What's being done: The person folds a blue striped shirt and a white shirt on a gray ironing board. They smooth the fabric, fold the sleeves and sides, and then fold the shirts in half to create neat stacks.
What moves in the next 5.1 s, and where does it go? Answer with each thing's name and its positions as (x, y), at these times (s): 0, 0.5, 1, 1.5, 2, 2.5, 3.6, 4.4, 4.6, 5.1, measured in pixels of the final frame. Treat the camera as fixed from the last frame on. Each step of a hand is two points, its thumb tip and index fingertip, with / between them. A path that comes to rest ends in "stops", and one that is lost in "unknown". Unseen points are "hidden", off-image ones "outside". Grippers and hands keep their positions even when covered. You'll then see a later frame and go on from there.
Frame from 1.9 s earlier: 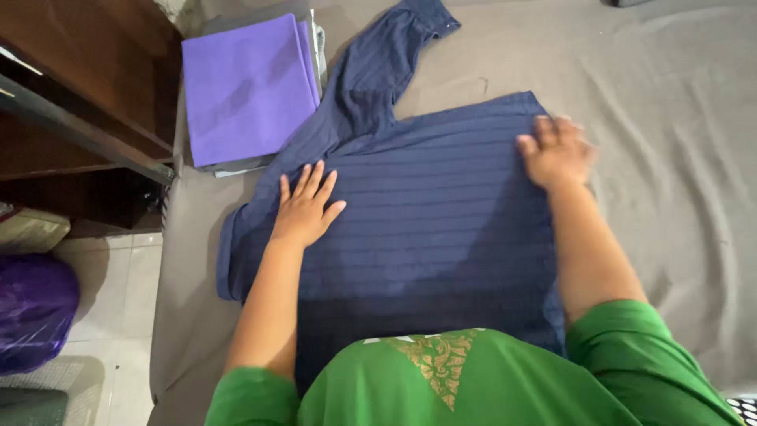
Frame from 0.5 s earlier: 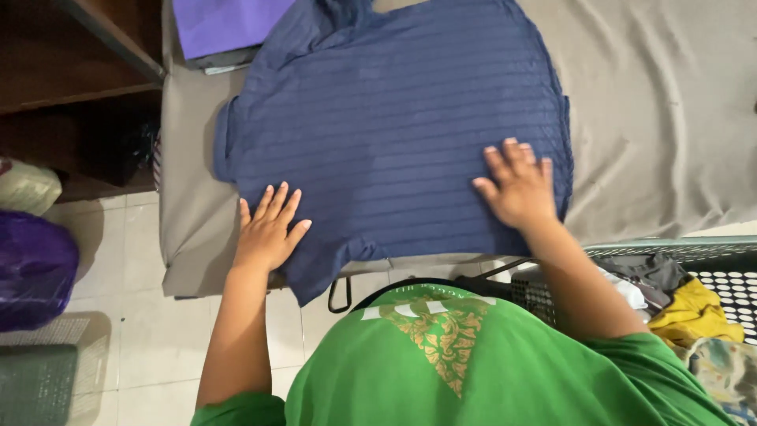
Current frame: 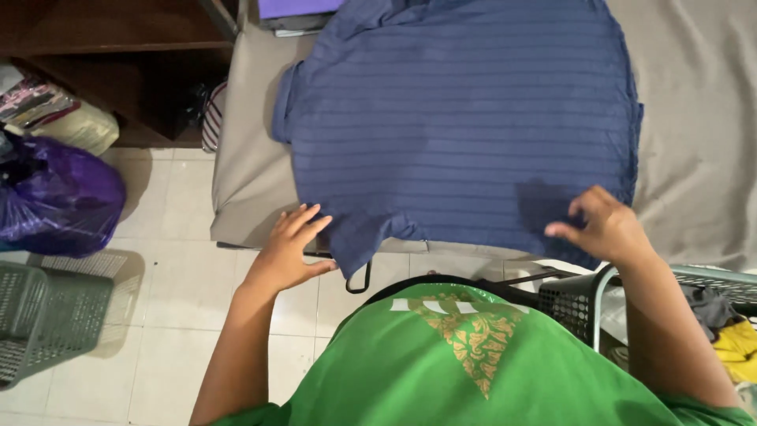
blue striped shirt: (461, 118) (457, 118) (463, 94) (461, 103) (460, 88) (464, 89) (458, 87) stops
left hand: (336, 265)/(330, 218) (325, 222)/(336, 209) (333, 128)/(320, 139) (362, 162)/(400, 142) (399, 163)/(404, 161) (378, 56)/(379, 50) (348, 123)/(326, 100) (319, 161)/(302, 129) (317, 156)/(311, 132) (375, 150)/(378, 129)
right hand: (551, 231)/(574, 213) (578, 239)/(564, 228) (606, 155)/(609, 146) (590, 127)/(594, 113) (592, 124)/(595, 110) (591, 123)/(596, 108) (596, 115)/(601, 110) (613, 128)/(625, 126) (612, 115)/(624, 118) (546, 127)/(541, 105)

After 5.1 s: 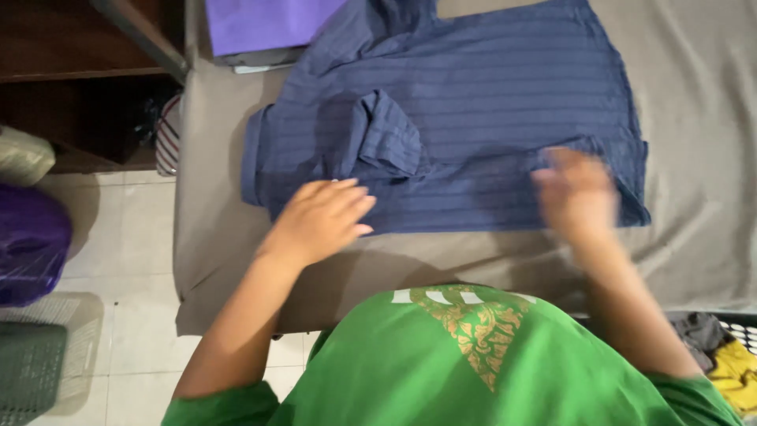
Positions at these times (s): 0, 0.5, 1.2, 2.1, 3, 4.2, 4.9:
left hand: (368, 225)/(370, 200) (351, 236)/(364, 201) (337, 246)/(344, 211) (311, 257)/(304, 208) (365, 243)/(373, 219) (339, 207)/(350, 201) (321, 218)/(346, 198)
right hand: (550, 183)/(545, 159) (563, 185)/(576, 144) (511, 190)/(520, 151) (564, 174)/(585, 139) (399, 133)/(398, 123) (598, 167)/(600, 137) (608, 138)/(620, 152)

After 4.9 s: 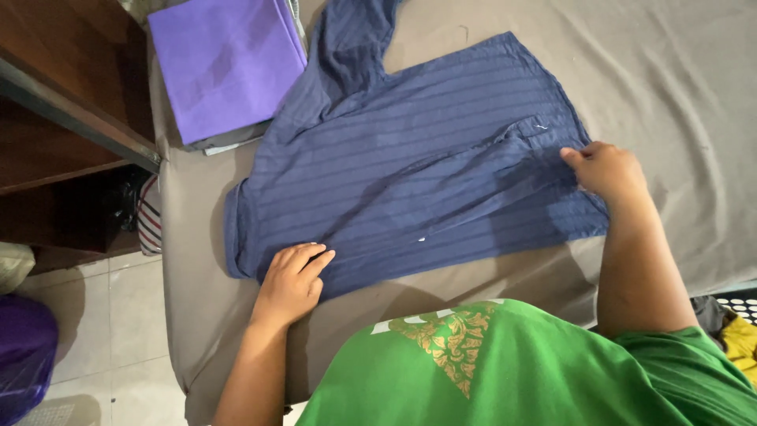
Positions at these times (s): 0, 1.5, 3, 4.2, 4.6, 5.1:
left hand: (310, 277)/(331, 254) (307, 266)/(328, 256) (339, 266)/(329, 249) (319, 258)/(327, 246) (388, 256)/(386, 215) (383, 258)/(373, 215)
right hand: (564, 151)/(579, 161) (598, 132)/(612, 119) (406, 189)/(402, 179) (402, 155)/(400, 150) (393, 229)/(385, 192) (548, 169)/(580, 132)

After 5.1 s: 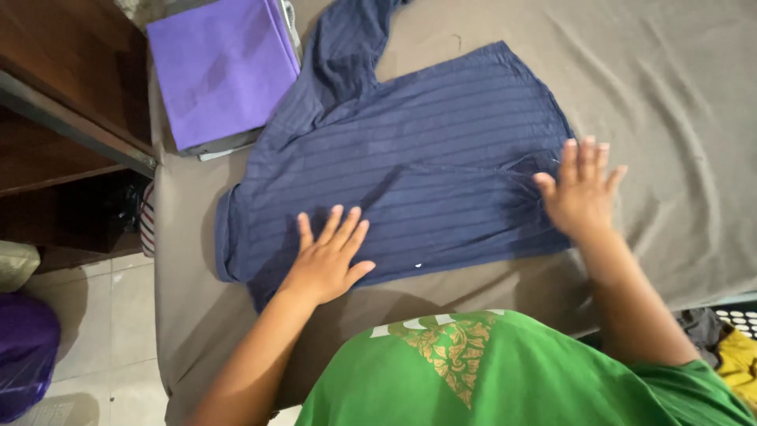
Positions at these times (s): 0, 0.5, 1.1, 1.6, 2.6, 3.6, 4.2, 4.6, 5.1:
blue striped shirt: (408, 180) (408, 180) (408, 180) (406, 176) (416, 180) (409, 212) (404, 209) (410, 215) (414, 206)
left hand: (372, 265)/(364, 223) (342, 272)/(340, 233) (331, 207)/(320, 172) (315, 117)/(308, 100) (286, 83)/(316, 75) (340, 150)/(338, 132) (364, 118)/(362, 125) (264, 202)/(283, 192) (234, 175)/(250, 167)
right hand: (538, 179)/(571, 143) (516, 199)/(529, 158) (446, 143)/(441, 115) (504, 67)/(500, 50) (558, 84)/(550, 80) (538, 151)/(532, 132) (497, 152)/(513, 123) (517, 123)/(528, 107) (501, 122)/(527, 97)

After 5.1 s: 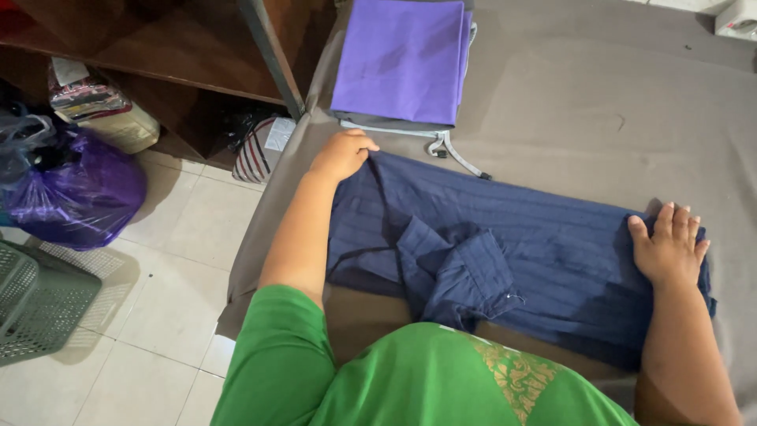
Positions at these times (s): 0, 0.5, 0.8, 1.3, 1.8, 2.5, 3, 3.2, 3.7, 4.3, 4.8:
left hand: (362, 150)/(378, 150) (408, 153)/(421, 137) (407, 186)/(402, 153) (485, 199)/(493, 181) (418, 189)/(431, 166) (405, 194)/(411, 177) (391, 214)/(406, 198) (390, 219)/(413, 209) (410, 225)/(413, 215) (414, 199)/(401, 195) (402, 182)/(399, 188)
right hand: (633, 218)/(672, 207) (632, 217)/(674, 207) (633, 217)/(682, 209) (517, 212)/(530, 182) (642, 222)/(684, 216) (663, 251)/(700, 228) (495, 322)/(482, 275) (492, 306)/(479, 289) (659, 247)/(662, 239) (694, 307)/(691, 289) (685, 279)/(689, 277)

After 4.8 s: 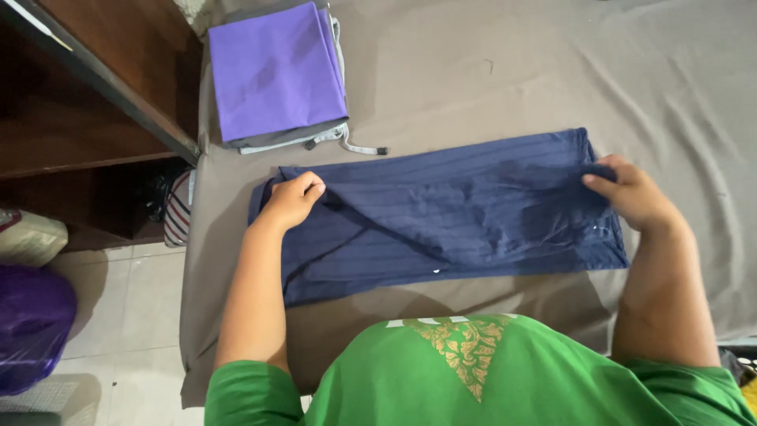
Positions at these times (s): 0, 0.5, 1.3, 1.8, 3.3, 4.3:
left hand: (320, 186)/(320, 193) (340, 170)/(335, 179) (346, 165)/(343, 164) (387, 171)/(392, 153) (386, 217)/(393, 205) (420, 203)/(425, 172)
right hand: (587, 177)/(589, 174) (590, 157)/(598, 140) (441, 234)/(448, 234) (436, 239)/(440, 241) (427, 254)/(446, 239) (452, 196)/(444, 179)

